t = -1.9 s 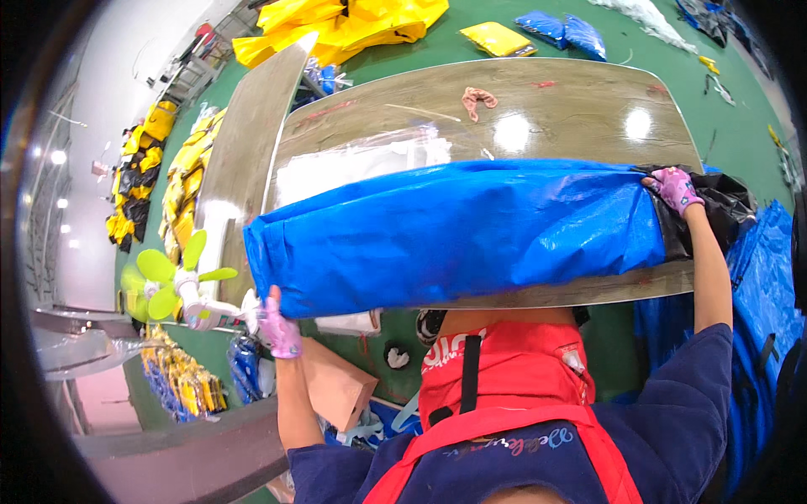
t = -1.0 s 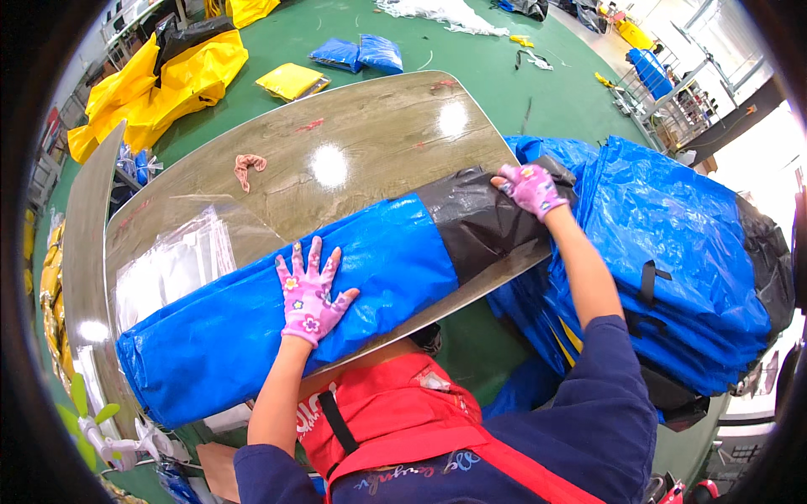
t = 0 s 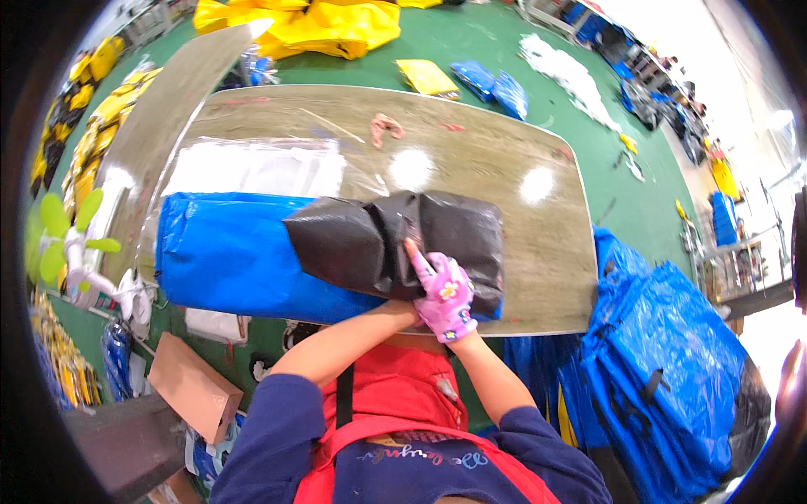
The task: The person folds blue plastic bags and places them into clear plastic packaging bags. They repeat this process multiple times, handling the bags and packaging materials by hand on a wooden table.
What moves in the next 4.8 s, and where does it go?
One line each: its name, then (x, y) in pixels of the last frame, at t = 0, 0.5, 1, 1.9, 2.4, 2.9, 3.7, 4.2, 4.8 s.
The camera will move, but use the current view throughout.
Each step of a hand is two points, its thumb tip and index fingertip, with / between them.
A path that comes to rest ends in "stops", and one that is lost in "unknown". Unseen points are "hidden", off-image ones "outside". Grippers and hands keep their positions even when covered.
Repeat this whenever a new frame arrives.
blue and black plastic bag: (353, 258) (332, 258) (334, 256) (423, 250) (418, 255) (464, 324) (460, 326) (466, 321) (446, 347)
clear plastic packaging bag: (271, 161) (271, 161) (271, 161) (271, 161) (271, 161) (271, 161) (271, 161) (353, 219) (368, 219)
small pink rag: (385, 126) (385, 126) (385, 126) (385, 126) (385, 126) (385, 126) (386, 128) (403, 123) (403, 123)
left hand: (441, 295)/(445, 273) (307, 282)/(306, 250) (162, 233)/(179, 245) (487, 255)/(476, 232) (396, 253)/(387, 210) (466, 343)/(467, 299) (391, 124)/(386, 119) (361, 268)/(373, 252) (361, 251)/(371, 238)
right hand: (423, 293)/(411, 245) (326, 263)/(331, 220) (316, 253)/(330, 228) (333, 337)/(328, 319) (471, 224)/(477, 200) (429, 336)/(423, 316) (485, 382)/(484, 367) (502, 362)/(501, 343) (493, 373)/(488, 355)

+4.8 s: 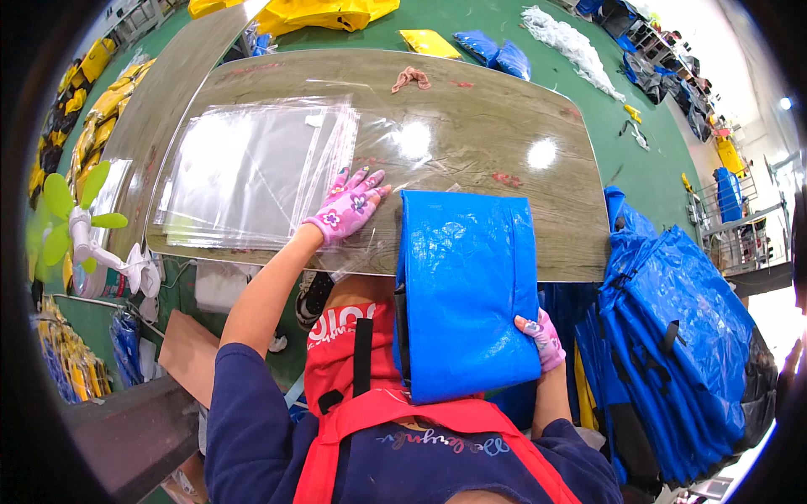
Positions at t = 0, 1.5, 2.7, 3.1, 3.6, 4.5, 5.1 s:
blue and black plastic bag: (467, 294) (364, 293) (385, 285) (406, 300) (415, 296) (438, 297) (424, 295)
clear plastic packaging bag: (378, 176) (388, 156) (387, 161) (421, 192) (435, 212) (428, 240) (408, 258)
left hand: (376, 201)/(384, 188) (331, 262)/(333, 233) (341, 255)/(317, 228) (341, 314)/(331, 292) (367, 335)/(352, 295) (384, 303)/(372, 276) (362, 333)/(362, 324)
right hand: (516, 318)/(508, 302) (418, 218)/(413, 221) (420, 220)/(425, 206) (454, 341)/(449, 327) (467, 287)/(460, 259) (487, 284)/(484, 270) (468, 291)/(465, 278)

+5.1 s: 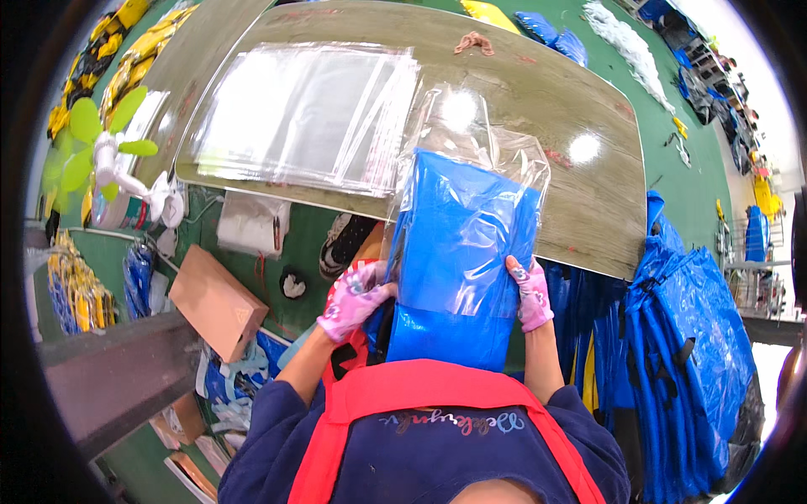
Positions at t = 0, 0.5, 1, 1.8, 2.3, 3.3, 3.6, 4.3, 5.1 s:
blue and black plastic bag: (460, 258) (470, 265) (451, 261) (659, 205) hidden hidden hidden (475, 191) (494, 153)
clear plastic packaging bag: (467, 208) (476, 233) (455, 250) (659, 205) hidden hidden hidden (477, 179) (498, 143)
thin adhesive backing strip: hidden hidden hidden hidden hidden hidden hidden (454, 113) (671, 110)
left hand: (390, 288)/(391, 279) (395, 213)/(386, 194) (396, 259)/(391, 232) (512, 200)/(515, 123) (505, 163)/(504, 150) (385, 44)/(439, 43) outside/(419, 34) (416, 114)/(423, 127) (388, 83)/(404, 90)
right hand: (505, 262)/(503, 249) (513, 234)/(515, 222) (477, 298)/(467, 277) (529, 230)/(556, 186) (667, 171)/(659, 152) (716, 179)/(700, 159) (683, 132)/(669, 122) (459, 145)/(466, 144) (574, 117)/(563, 127)

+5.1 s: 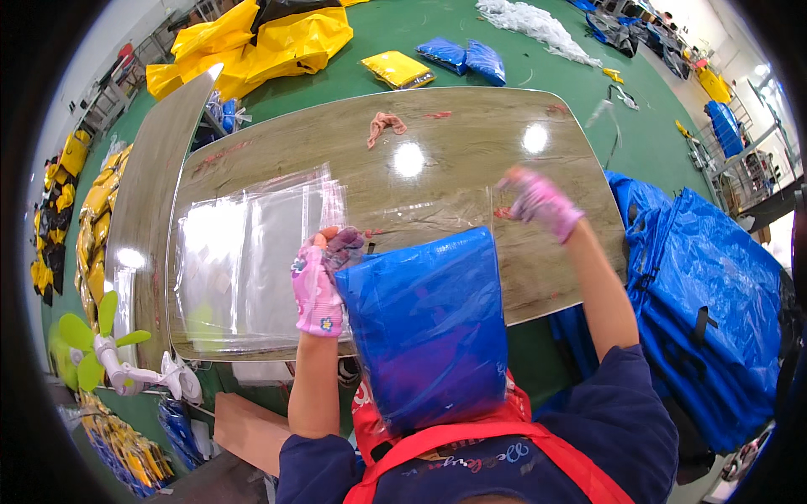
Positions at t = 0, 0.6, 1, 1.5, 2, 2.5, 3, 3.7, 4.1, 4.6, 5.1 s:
blue and black plastic bag: (426, 328) (407, 291) (404, 297) (408, 303) (366, 116) (459, 64) stops
clear plastic packaging bag: (426, 315) (407, 291) (404, 297) (408, 303) (366, 116) (459, 64) stops
blue and black plastic bag: (719, 283) (719, 283) (719, 283) (719, 283) (719, 283) (740, 303) (748, 299) (627, 391) (513, 349) (481, 264) (462, 233)
thin adhesive backing strip: (607, 111) (573, 139) (573, 139) (573, 139) (573, 139) (573, 139) (573, 139) hidden hidden hidden hidden
left hand: (317, 234)/(335, 227) (274, 310)/(290, 284) (300, 347)/(325, 327) (497, 316)/(449, 287) (279, 219)/(277, 176) unknown
right hand: (510, 172)/(503, 182) (583, 249)/(554, 241) (551, 307)/(548, 305) (575, 282)/(573, 251) (558, 117)/(539, 112) (655, 267)/(659, 266) unknown

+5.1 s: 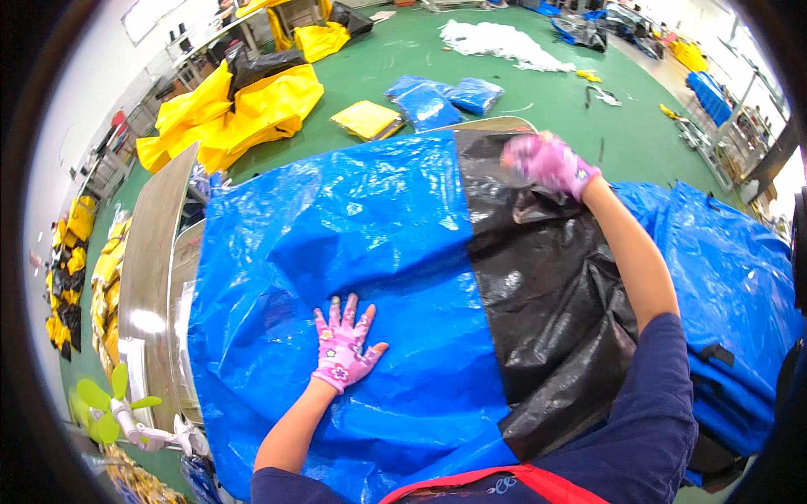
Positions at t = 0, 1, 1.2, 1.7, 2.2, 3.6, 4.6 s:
blue and black plastic bag: (403, 309) (362, 330) (341, 350) (329, 352) (357, 329) (343, 363) (452, 294)
left hand: (387, 346)/(375, 305) (419, 324)/(400, 291) (388, 355)/(374, 325) (245, 433)/(241, 426) (153, 345)/(146, 326) (295, 387)/(272, 355) (457, 273)/(435, 240)
right hand: (512, 175)/(516, 159) (511, 320)/(468, 290) (507, 326)/(471, 326) (450, 359)/(426, 353) (494, 366)/(490, 368) (453, 264)/(455, 228) (598, 172)/(611, 178)

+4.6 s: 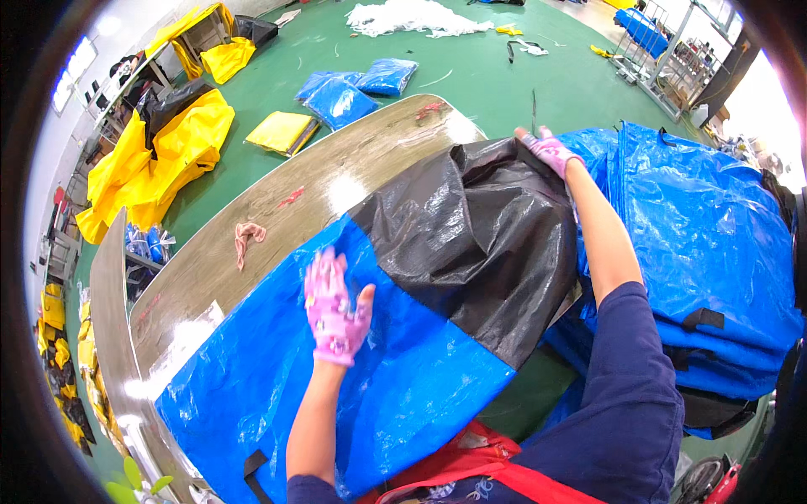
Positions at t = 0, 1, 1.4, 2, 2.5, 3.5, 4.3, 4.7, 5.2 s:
blue and black plastic bag: (378, 321) (365, 366) (383, 395) (351, 383) (297, 408) (328, 385) (331, 359) (352, 345) (345, 351)
left hand: (376, 297)/(345, 268) (400, 449)/(389, 425) (412, 351)/(421, 309) (314, 432)/(322, 406) outside/(201, 499) (247, 401)/(234, 390) (344, 363)/(323, 322) (345, 364)/(324, 324) (417, 320)/(395, 278)
right hand: (516, 133)/(535, 135) (462, 386)/(439, 331) (495, 415)/(482, 411) (400, 296)/(419, 274) (412, 275)/(434, 259) (419, 280)/(418, 270) (407, 268)/(409, 231) (485, 224)/(504, 218) (537, 220)/(570, 204)

